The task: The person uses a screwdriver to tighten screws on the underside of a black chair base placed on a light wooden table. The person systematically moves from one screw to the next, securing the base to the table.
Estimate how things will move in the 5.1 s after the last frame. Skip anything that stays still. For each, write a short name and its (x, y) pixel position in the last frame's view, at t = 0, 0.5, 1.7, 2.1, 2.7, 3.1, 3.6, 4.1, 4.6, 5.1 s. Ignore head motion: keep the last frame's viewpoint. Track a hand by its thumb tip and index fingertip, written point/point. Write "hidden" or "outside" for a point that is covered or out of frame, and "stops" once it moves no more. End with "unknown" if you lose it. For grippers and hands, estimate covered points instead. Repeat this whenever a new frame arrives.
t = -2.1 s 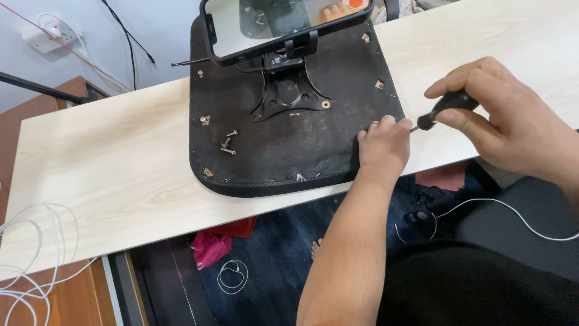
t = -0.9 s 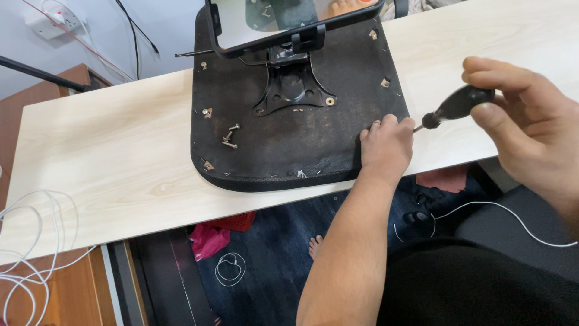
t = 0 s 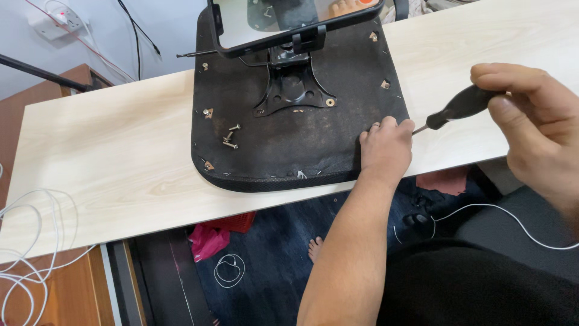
black-handled screwdriver: (456, 109) (455, 108) (460, 102) (457, 105) (468, 102) (465, 99) (458, 102) (457, 103) stops
left hand: (406, 136)/(409, 130) (417, 135)/(417, 134) (420, 98)/(415, 46) (405, 40)/outside (469, 121)/(453, 102) (462, 120)/(447, 100) (451, 120)/(445, 103) (449, 124)/(441, 106) (450, 122)/(444, 104) (451, 124)/(441, 110)
right hand: (490, 112)/(481, 90) (486, 108)/(485, 78) (487, 97)/(488, 72) (484, 98)/(486, 73) (491, 97)/(492, 73) (485, 95)/(487, 67) (487, 97)/(487, 75) (484, 103)/(484, 74) (487, 106)/(484, 79) (486, 113)/(482, 86)

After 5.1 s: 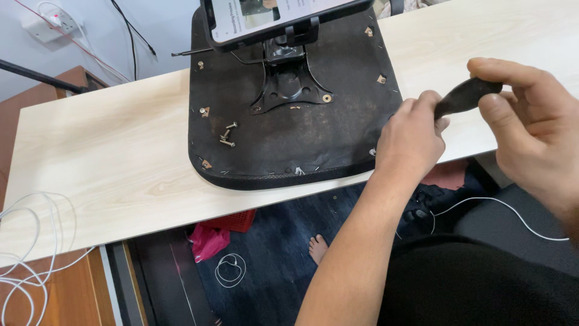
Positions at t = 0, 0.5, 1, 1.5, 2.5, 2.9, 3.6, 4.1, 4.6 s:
right hand: (483, 106)/(479, 79) (477, 109)/(475, 75) (481, 107)/(481, 77) (476, 109)/(477, 81) (480, 100)/(471, 81) (491, 93)/(488, 68) (492, 91)/(483, 71) (485, 97)/(481, 75) (481, 98)/(479, 73)

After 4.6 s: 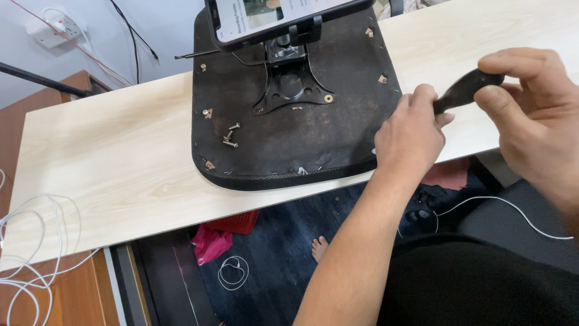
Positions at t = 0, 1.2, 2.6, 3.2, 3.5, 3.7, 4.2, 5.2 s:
left hand: (447, 113)/(433, 106) (454, 114)/(441, 94) (459, 116)/(439, 105) (462, 111)/(446, 100) (453, 111)/(442, 102) (457, 113)/(441, 105) (454, 116)/(438, 103) (454, 117)/(436, 108)
right hand: (482, 94)/(480, 68) (477, 96)/(479, 69) (497, 85)/(501, 66) (489, 84)/(493, 62) (493, 89)/(485, 61) (488, 89)/(489, 66) (484, 88)/(486, 67) (479, 100)/(480, 79)

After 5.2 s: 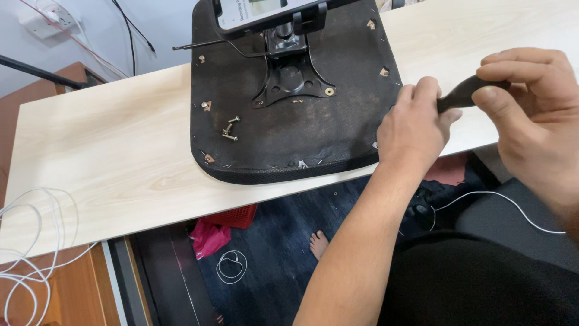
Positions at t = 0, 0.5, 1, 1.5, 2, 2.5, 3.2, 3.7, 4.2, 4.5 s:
black-handled screwdriver: (459, 97) (457, 95) (458, 96) (461, 91) (460, 92) (462, 89) (464, 82) (459, 87) (463, 87) (464, 90)
left hand: (456, 113)/(437, 104) (453, 112)/(438, 99) (459, 111)/(437, 101) (453, 108)/(442, 91) (451, 109)/(444, 89) (450, 107)/(445, 89) (447, 105)/(442, 82) (449, 108)/(444, 86) (459, 107)/(455, 82) (465, 113)/(448, 98)
right hand: (481, 96)/(482, 75) (480, 93)/(482, 69) (480, 94)/(483, 68) (487, 90)/(488, 61) (494, 88)/(486, 63) (496, 83)/(487, 59) (497, 73)/(492, 47) (493, 83)/(488, 58) (488, 88)/(487, 59) (485, 91)/(491, 57)

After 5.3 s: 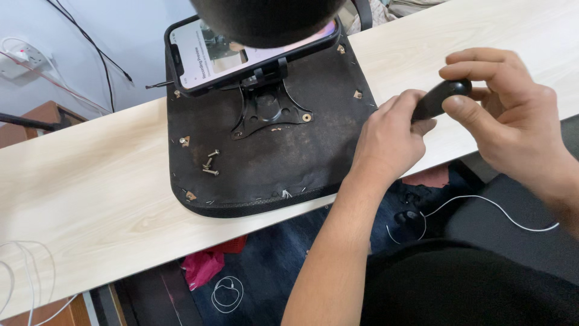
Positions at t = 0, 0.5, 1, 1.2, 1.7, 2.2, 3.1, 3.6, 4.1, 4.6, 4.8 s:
left hand: (435, 120)/(426, 102) (429, 122)/(419, 104) (423, 126)/(417, 107) (429, 127)/(411, 116) (425, 126)/(413, 113) (428, 124)/(417, 111) (431, 124)/(421, 101) (433, 125)/(422, 111) (433, 120)/(418, 106) (431, 118)/(412, 106) (425, 117)/(415, 99)
right hand: (449, 104)/(446, 76) (445, 111)/(441, 81) (450, 108)/(442, 80) (444, 112)/(440, 83) (445, 110)/(442, 80) (448, 106)/(445, 76) (448, 100)/(444, 77) (450, 103)/(445, 82) (443, 98)/(442, 72) stops

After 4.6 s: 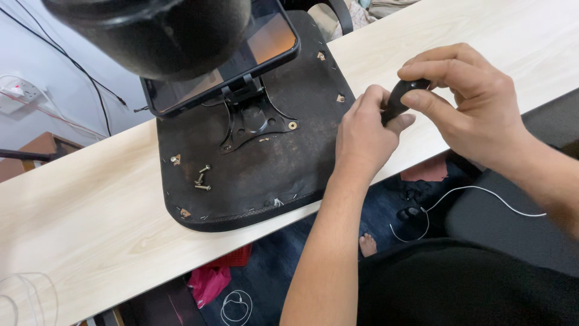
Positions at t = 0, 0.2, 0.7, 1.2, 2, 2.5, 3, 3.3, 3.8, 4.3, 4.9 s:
black-handled screwdriver: (395, 102) (394, 100) (396, 102) (396, 102) (397, 107) (393, 107) (401, 100) (403, 102) (404, 94) (399, 97) (383, 109)
left hand: (410, 117)/(390, 107) (404, 117)/(392, 100) (406, 118)/(397, 104) (409, 118)/(393, 104) (409, 128)/(386, 119) (406, 125)/(390, 119) (399, 122)/(394, 106) (404, 123)/(395, 110) (406, 118)/(393, 106) (404, 118)/(388, 107) (396, 126)/(382, 114)
right hand: (407, 99)/(402, 74) (412, 99)/(405, 71) (413, 101)/(405, 77) (416, 97)/(408, 78) (412, 108)/(406, 83) (411, 112)/(406, 87) (427, 89)/(412, 67) (423, 91)/(414, 68) (424, 75)/(419, 54) (421, 82)/(411, 62) (394, 105)/(386, 87)

